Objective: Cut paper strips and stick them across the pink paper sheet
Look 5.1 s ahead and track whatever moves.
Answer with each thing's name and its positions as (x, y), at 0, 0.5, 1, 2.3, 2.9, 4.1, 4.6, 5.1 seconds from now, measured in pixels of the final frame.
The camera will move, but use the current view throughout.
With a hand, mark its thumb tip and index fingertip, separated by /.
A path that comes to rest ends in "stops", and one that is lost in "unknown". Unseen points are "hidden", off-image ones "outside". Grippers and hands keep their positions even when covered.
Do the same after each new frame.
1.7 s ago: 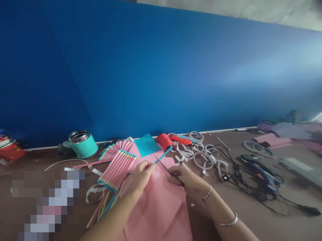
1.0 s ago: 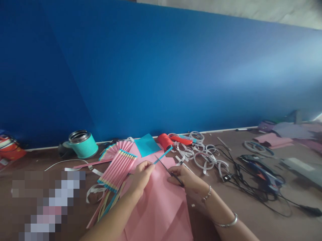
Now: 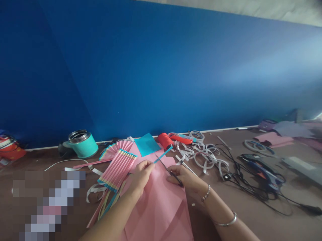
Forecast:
black-handled scissors: (171, 173) (171, 173) (171, 173) (170, 173) (172, 169) (169, 162) stops
pink paper sheet: (156, 201) (156, 201) (156, 201) (156, 201) (155, 200) (153, 212) (154, 216) (153, 219)
blue paper strip: (158, 159) (159, 159) (158, 160) (158, 160) (156, 164) (151, 181) (147, 186) (143, 188)
left hand: (154, 164)/(152, 170) (154, 165)/(152, 169) (155, 165)/(152, 170) (154, 165)/(152, 170) (155, 165)/(154, 169) (139, 192)/(143, 194) (120, 187)/(122, 189) (134, 189)/(137, 194)
right hand: (167, 179)/(172, 180) (167, 179)/(171, 181) (167, 179)/(173, 181) (168, 180)/(174, 181) (168, 174)/(169, 169) unknown

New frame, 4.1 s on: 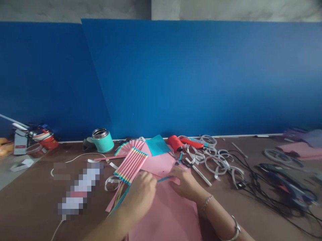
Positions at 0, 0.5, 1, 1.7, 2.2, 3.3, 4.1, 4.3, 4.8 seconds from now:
blue paper strip: (161, 179) (157, 184) (154, 185) stops
yellow paper strip: hidden hidden (155, 182) (151, 176) (151, 183) (153, 189) stops
left hand: (150, 188)/(154, 191) (132, 181)/(134, 183) (146, 184)/(149, 189) (134, 168)/(137, 175) unknown

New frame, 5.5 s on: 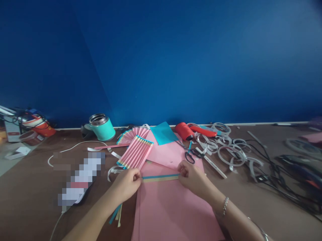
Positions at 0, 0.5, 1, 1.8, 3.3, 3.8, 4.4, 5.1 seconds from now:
left hand: (138, 179)/(139, 183) (138, 178)/(139, 183) (138, 177)/(139, 182) (138, 177)/(139, 182) (138, 174)/(143, 173) (159, 202)/(160, 175) (159, 201)/(162, 178) (159, 200)/(161, 178)

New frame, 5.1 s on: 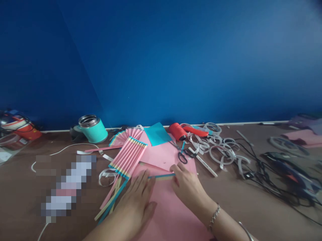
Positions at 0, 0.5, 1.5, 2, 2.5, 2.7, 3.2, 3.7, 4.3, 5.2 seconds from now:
yellow paper strip: (159, 179) (159, 179) (155, 173) stops
yellow paper strip: hidden hidden hidden (103, 213) (111, 187) (145, 176) (183, 159) (178, 176) stops
left hand: (152, 203)/(154, 179) (152, 202)/(153, 179) (126, 173)/(131, 172) (96, 210)/(97, 216) (99, 184)/(106, 191) (135, 176)/(140, 182) (169, 179)/(174, 175) (169, 195)/(168, 176) stops
right hand: (179, 179)/(172, 176) (184, 164)/(177, 156) (177, 177)/(173, 173) (174, 176)/(172, 177) (170, 176)/(162, 172) (167, 188)/(160, 165) (190, 161)/(191, 167) (188, 177)/(191, 181) stops

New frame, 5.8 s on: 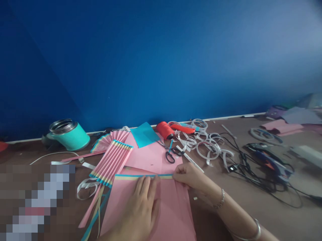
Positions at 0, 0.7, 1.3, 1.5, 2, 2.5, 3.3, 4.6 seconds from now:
left hand: (157, 200)/(158, 179) (156, 199)/(160, 179) (155, 199)/(159, 180) (154, 199)/(157, 182) (163, 176)/(167, 165) (164, 174)/(168, 178) (164, 175)/(169, 180) (152, 165)/(157, 167)
right hand: (175, 178)/(178, 181) (178, 178)/(182, 182) (179, 179)/(180, 181) (179, 179)/(180, 181) (175, 175)/(174, 178) (177, 175)/(172, 177) (177, 176)/(173, 179) (170, 160)/(169, 161)

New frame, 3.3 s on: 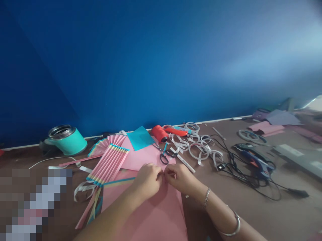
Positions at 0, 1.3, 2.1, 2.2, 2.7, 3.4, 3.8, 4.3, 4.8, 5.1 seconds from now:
black-handled scissors: (164, 155) (164, 155) (164, 155) (164, 155) (164, 155) (162, 149) (159, 151) (158, 162) stops
yellow paper strip: (119, 183) (119, 183) (119, 183) (119, 183) (119, 183) (119, 183) (119, 183) (119, 183) (123, 189) (125, 192)
yellow paper strip: (163, 174) (153, 178) stops
left hand: (158, 175)/(163, 180) (147, 166)/(152, 168) (136, 168)/(140, 170) (136, 165)/(138, 170) (136, 164)/(139, 167) (135, 165)/(139, 167) (136, 165)/(140, 167) (128, 165)/(135, 163) (142, 191)/(146, 172) (146, 200)/(145, 174)
right hand: (170, 176)/(167, 179) (164, 161)/(163, 162) (169, 155)/(168, 154) (168, 157)/(168, 154) (164, 167)/(162, 164) (168, 154)/(164, 153) (168, 156)/(163, 154) (161, 169)/(160, 167) (169, 171)/(164, 170) (152, 194)/(144, 176)

